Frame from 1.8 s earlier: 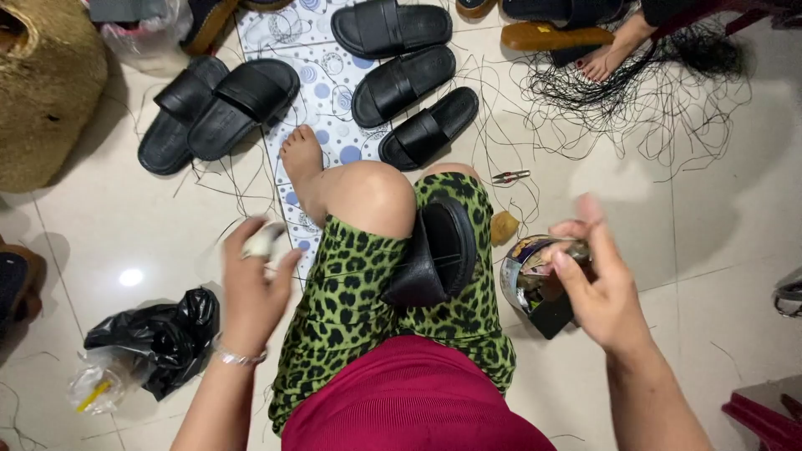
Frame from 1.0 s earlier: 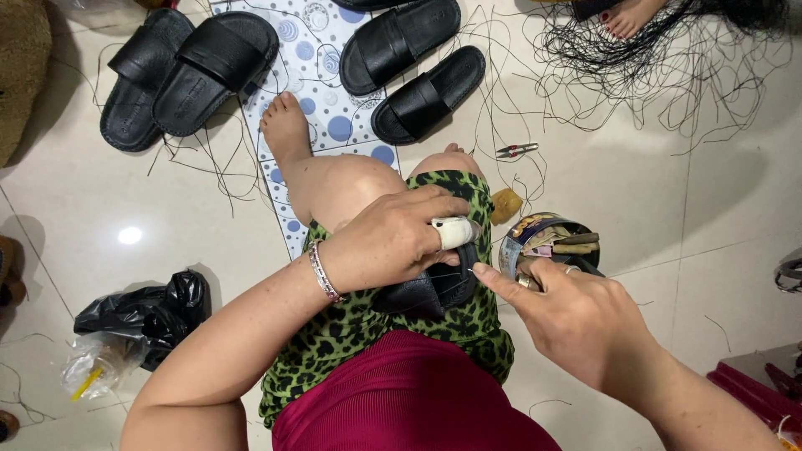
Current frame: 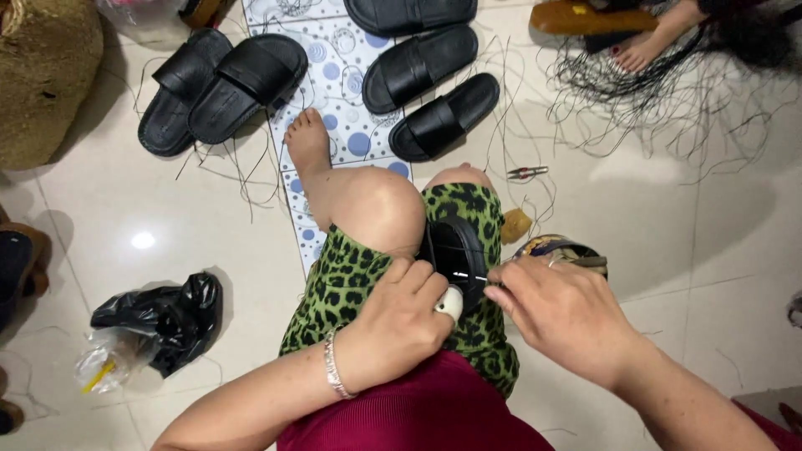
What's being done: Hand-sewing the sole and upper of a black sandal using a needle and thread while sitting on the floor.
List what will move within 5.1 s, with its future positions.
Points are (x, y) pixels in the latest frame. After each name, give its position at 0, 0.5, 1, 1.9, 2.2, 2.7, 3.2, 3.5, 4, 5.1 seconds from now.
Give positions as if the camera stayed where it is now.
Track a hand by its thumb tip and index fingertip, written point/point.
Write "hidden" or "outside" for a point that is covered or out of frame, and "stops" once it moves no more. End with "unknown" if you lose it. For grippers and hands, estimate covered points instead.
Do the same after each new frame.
black slide sandal: (451, 257) (461, 256) (448, 275) (448, 275) (448, 275) (448, 275) (448, 275) (448, 275) (450, 268) (460, 276)
sewing awl: (482, 279) (489, 284) (553, 291) hidden hidden (536, 257) (538, 294) (507, 283) (484, 277) (562, 300)
black sewing thread: (432, 251) (436, 243) (448, 275) (478, 285) (487, 288) (398, 259) (260, 220) (436, 277) hidden hidden
left hand: (448, 318)/(440, 319) (459, 307)/(467, 276) (228, 200)/(225, 174) (445, 307)/(464, 270) (403, 327)/(381, 340) (245, 164)/(297, 178) (192, 195)/(191, 213) (388, 241)/(377, 211) (476, 301)/(464, 226) (453, 274)/(467, 229)
right hand: (494, 288)/(506, 278) (501, 293)/(493, 264) (530, 302)/(515, 288) (492, 283)/(484, 283) (701, 218)/(733, 192) (533, 247)/(526, 287) (548, 301)/(521, 261) (540, 305)/(496, 278) (495, 284)/(503, 273) (547, 306)/(538, 302)

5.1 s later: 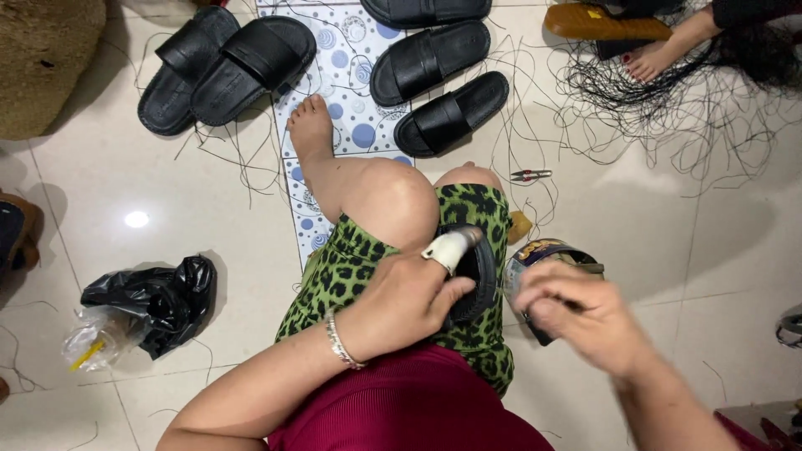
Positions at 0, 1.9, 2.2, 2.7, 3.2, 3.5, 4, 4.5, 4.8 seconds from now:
black slide sandal: (464, 273) (443, 278) (443, 278) (456, 273) (455, 277) (449, 274) (453, 272) (462, 257) (462, 269)
sewing awl: (561, 303) hidden (556, 278) (505, 281) (488, 283) (480, 280) (486, 277) (505, 282) (507, 281)
black sewing thread: hidden (440, 269) (282, 231) (455, 276) (454, 274) (454, 273) (453, 270) hidden hidden
left hand: (456, 273)/(471, 229) (394, 240)/(373, 215) (232, 205)/(235, 226) (471, 294)/(455, 223) (473, 303)/(464, 238) (463, 294)/(455, 253) (438, 273)/(443, 256) (456, 302)/(474, 289) (460, 287)/(469, 256)
right hand: (547, 308)/(537, 304) (545, 259)/(535, 296) (554, 292)/(536, 245) (536, 302)/(497, 275) (506, 289)/(500, 279) (486, 283)/(489, 266) (494, 284)/(496, 266) (506, 293)/(505, 271) (526, 303)/(495, 268)

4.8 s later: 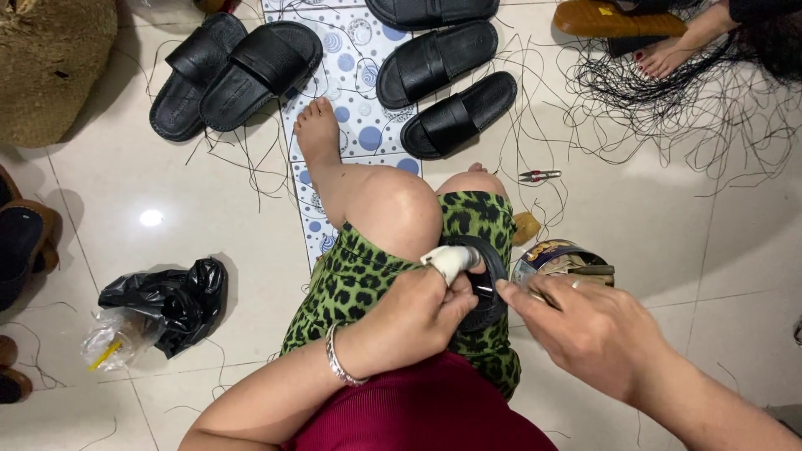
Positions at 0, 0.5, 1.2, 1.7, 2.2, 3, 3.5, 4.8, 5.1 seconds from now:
black slide sandal: (471, 283) (467, 285) (450, 293) (450, 293) (450, 293) (458, 282) stops
sewing awl: (516, 294) hidden hidden hidden (582, 293) (524, 292) (484, 287) (616, 323) (545, 328)
black sewing thread: hidden hidden (468, 297) (406, 259) (334, 241) hidden hidden (518, 304) (499, 313)
left hand: (468, 300)/(478, 270) (463, 284)/(478, 258) (414, 334)/(382, 347) (276, 155)/(314, 173) (282, 205)/(291, 185) (478, 304)/(466, 244) (465, 298)/(459, 263) (453, 268)/(468, 234) (454, 281)/(453, 273)
right hand: (535, 316)/(504, 281) (537, 321)/(546, 343) outside (539, 285)/(537, 327) (558, 299)/(546, 241) (551, 318)/(502, 279) (496, 292)/(496, 276) (620, 339)/(583, 288) (541, 330)/(540, 346)

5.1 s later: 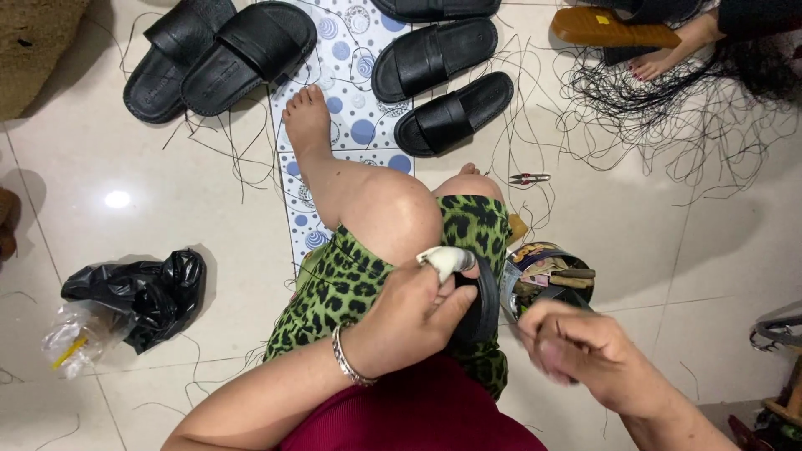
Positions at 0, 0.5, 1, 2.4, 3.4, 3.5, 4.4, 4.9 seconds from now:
sewing awl: (551, 338) (554, 330) (557, 321) (520, 311) (502, 302) (500, 301) (553, 330) (565, 338)
black sewing thread: (508, 323) (467, 302) (351, 232) hidden (471, 293) (476, 296) (521, 323) (518, 340)
left hand: (465, 290)/(464, 282) (424, 307)/(413, 315) (256, 171)/(308, 179) (484, 331)/(479, 264) (463, 307)/(472, 289) (466, 312)/(476, 291) (450, 283)/(449, 275) (448, 294)/(458, 275)
right hand: (547, 340)/(547, 356) (744, 218)/(743, 217) (530, 322)/(518, 325) (557, 330)/(508, 299) (517, 312)/(512, 293) (529, 317)/(515, 293) (560, 339)/(562, 353) (529, 344)/(517, 350)

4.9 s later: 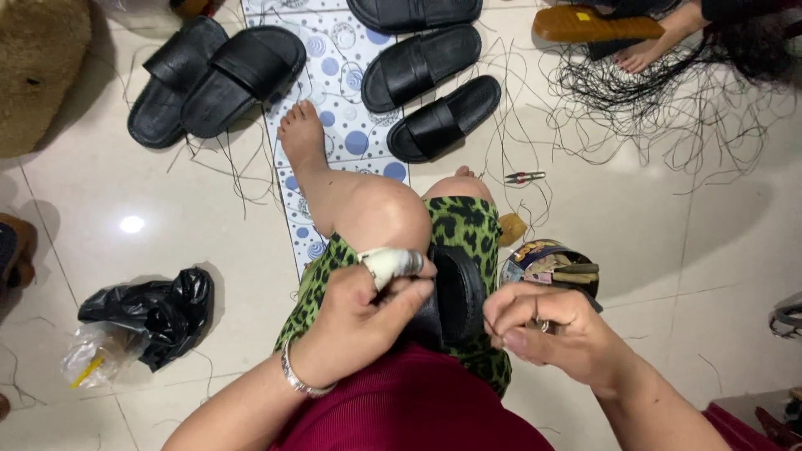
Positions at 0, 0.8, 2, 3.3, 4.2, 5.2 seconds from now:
black slide sandal: (449, 298) (449, 298) (482, 264) (462, 283) (445, 257) (446, 264)
sewing awl: (541, 324) (529, 292) (581, 283) (521, 322) (480, 293) (521, 297)
black sewing thread: (495, 330) (460, 280) (381, 236) hidden hidden hidden
left hand: (424, 289)/(432, 270) (396, 291)/(429, 273) (298, 233)/(325, 244) (479, 338)/(470, 269) (466, 307)/(469, 254) (455, 302)/(470, 271)
right hand: (508, 333)/(497, 341) (507, 286)/(496, 248) (537, 281)/(562, 206) (536, 342)/(507, 309) (510, 306)/(496, 286) (543, 337)/(507, 289)

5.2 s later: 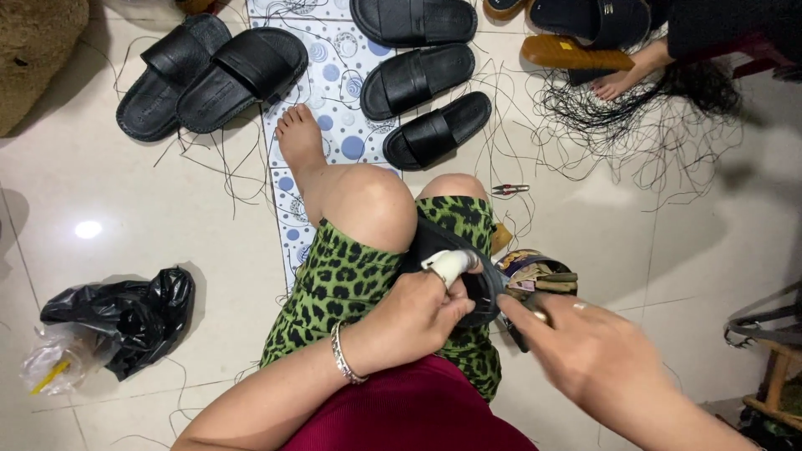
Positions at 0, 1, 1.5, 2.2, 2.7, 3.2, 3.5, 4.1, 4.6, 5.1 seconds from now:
black slide sandal: (454, 269) (449, 269) (449, 269) (464, 264) (468, 269) (461, 268) (461, 268) (461, 268) (441, 262) (446, 251)
sewing awl: (524, 302) (773, 258) (543, 293) (550, 319) (550, 323) (610, 275) (593, 267) (557, 248) (481, 294) (565, 311)
black sewing thread: hidden (439, 289) (454, 285) (513, 312) (516, 323) (458, 277) (429, 264) (365, 237) (385, 255) (424, 289)
left hand: (463, 305)/(477, 276) (398, 286)/(392, 296) (290, 218)/(293, 208) (468, 288)/(463, 279) (469, 295)/(472, 252) (436, 291)/(435, 288) (435, 321)/(448, 325) (303, 205)/(338, 212) (318, 231)/(346, 255) (266, 244)/(265, 239)
right hand: (544, 341)/(511, 294) (738, 231)/(736, 239) (513, 294)/(511, 278) (539, 325)/(517, 316) (533, 324)/(510, 317) (596, 265)/(580, 263) (627, 250)/(639, 222) (544, 244)/(534, 283) (472, 294)/(473, 239) (526, 309)/(558, 254)

